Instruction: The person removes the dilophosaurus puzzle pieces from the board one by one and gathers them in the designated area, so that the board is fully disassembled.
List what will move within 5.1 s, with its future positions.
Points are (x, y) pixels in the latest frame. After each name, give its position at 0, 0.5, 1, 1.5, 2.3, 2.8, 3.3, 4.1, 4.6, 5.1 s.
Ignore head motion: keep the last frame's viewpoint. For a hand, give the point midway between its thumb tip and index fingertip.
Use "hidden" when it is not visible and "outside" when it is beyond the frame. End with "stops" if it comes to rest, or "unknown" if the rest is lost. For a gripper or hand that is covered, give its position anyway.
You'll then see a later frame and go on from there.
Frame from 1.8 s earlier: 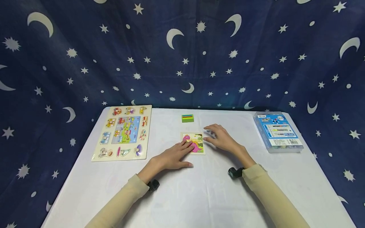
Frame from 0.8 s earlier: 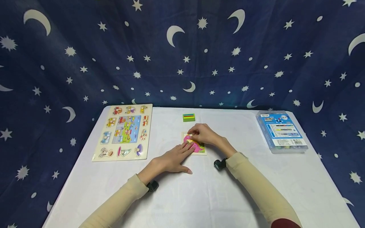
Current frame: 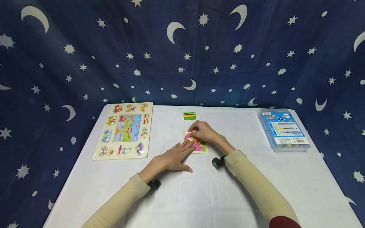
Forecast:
pink dinosaur head puzzle piece: (188, 136) (189, 135) (190, 134) (199, 135) (215, 132) stops
right hand: (191, 134) (191, 133) (192, 132) (200, 131) (215, 129) (216, 130) (214, 129) (198, 133) stops

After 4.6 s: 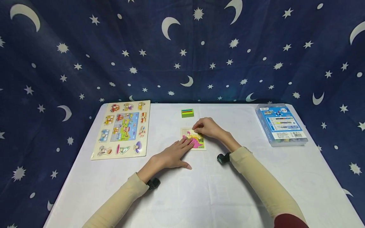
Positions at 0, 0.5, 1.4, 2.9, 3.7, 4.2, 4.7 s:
pale sky puzzle piece: (192, 132) (192, 132) (195, 130) (221, 128) hidden hidden hidden
right hand: (195, 130) (195, 130) (197, 129) (225, 126) (217, 126) (205, 129) (201, 131)

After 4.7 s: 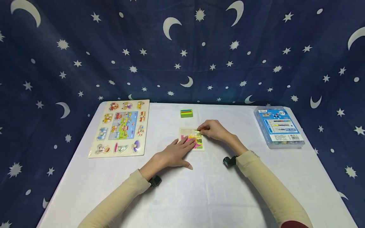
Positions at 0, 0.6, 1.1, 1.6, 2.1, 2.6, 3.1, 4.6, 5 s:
leafy corner puzzle piece: (197, 132) (197, 132) (198, 132) (208, 131) (223, 132) (230, 131) stops
right hand: (200, 132) (200, 131) (199, 130) (210, 127) (225, 127) (233, 127) (233, 128) (204, 131) (190, 136)

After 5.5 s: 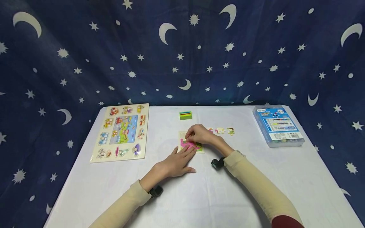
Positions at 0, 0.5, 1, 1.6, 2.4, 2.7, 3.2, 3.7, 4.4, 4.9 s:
pink dinosaur neck puzzle piece: (184, 142) (184, 141) (187, 139) (203, 138) (211, 138) stops
right hand: (187, 140) (187, 140) (191, 137) (207, 136) (215, 137) (214, 136) (203, 136) (195, 138) stops

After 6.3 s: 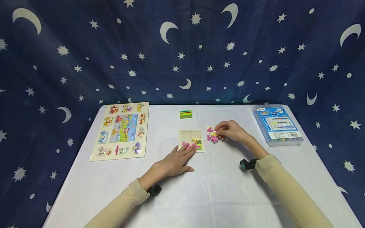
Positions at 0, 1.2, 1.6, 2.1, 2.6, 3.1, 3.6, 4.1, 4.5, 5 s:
green and yellow puzzle piece: (198, 141) (198, 141) (198, 141) (198, 141) (198, 141) (198, 141) (198, 140) (207, 139) (218, 138) (231, 138)
right hand: (217, 132) (224, 133) (215, 133) (203, 136) (201, 138) (201, 138) (201, 138) (211, 136) (223, 135) (234, 135)

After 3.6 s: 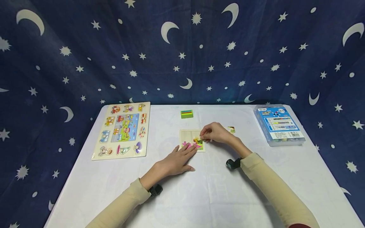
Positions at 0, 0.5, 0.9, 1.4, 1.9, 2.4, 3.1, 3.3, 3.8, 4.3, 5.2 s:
green and yellow puzzle piece: (198, 140) (207, 138) (219, 137) (232, 138) (232, 137) (232, 138) (233, 137) (233, 137) (234, 137) (234, 137) hidden
right hand: (202, 138) (212, 136) (223, 135) (235, 135) (237, 135) (238, 135) (217, 137) (211, 138) (202, 141) (201, 143) (205, 140)

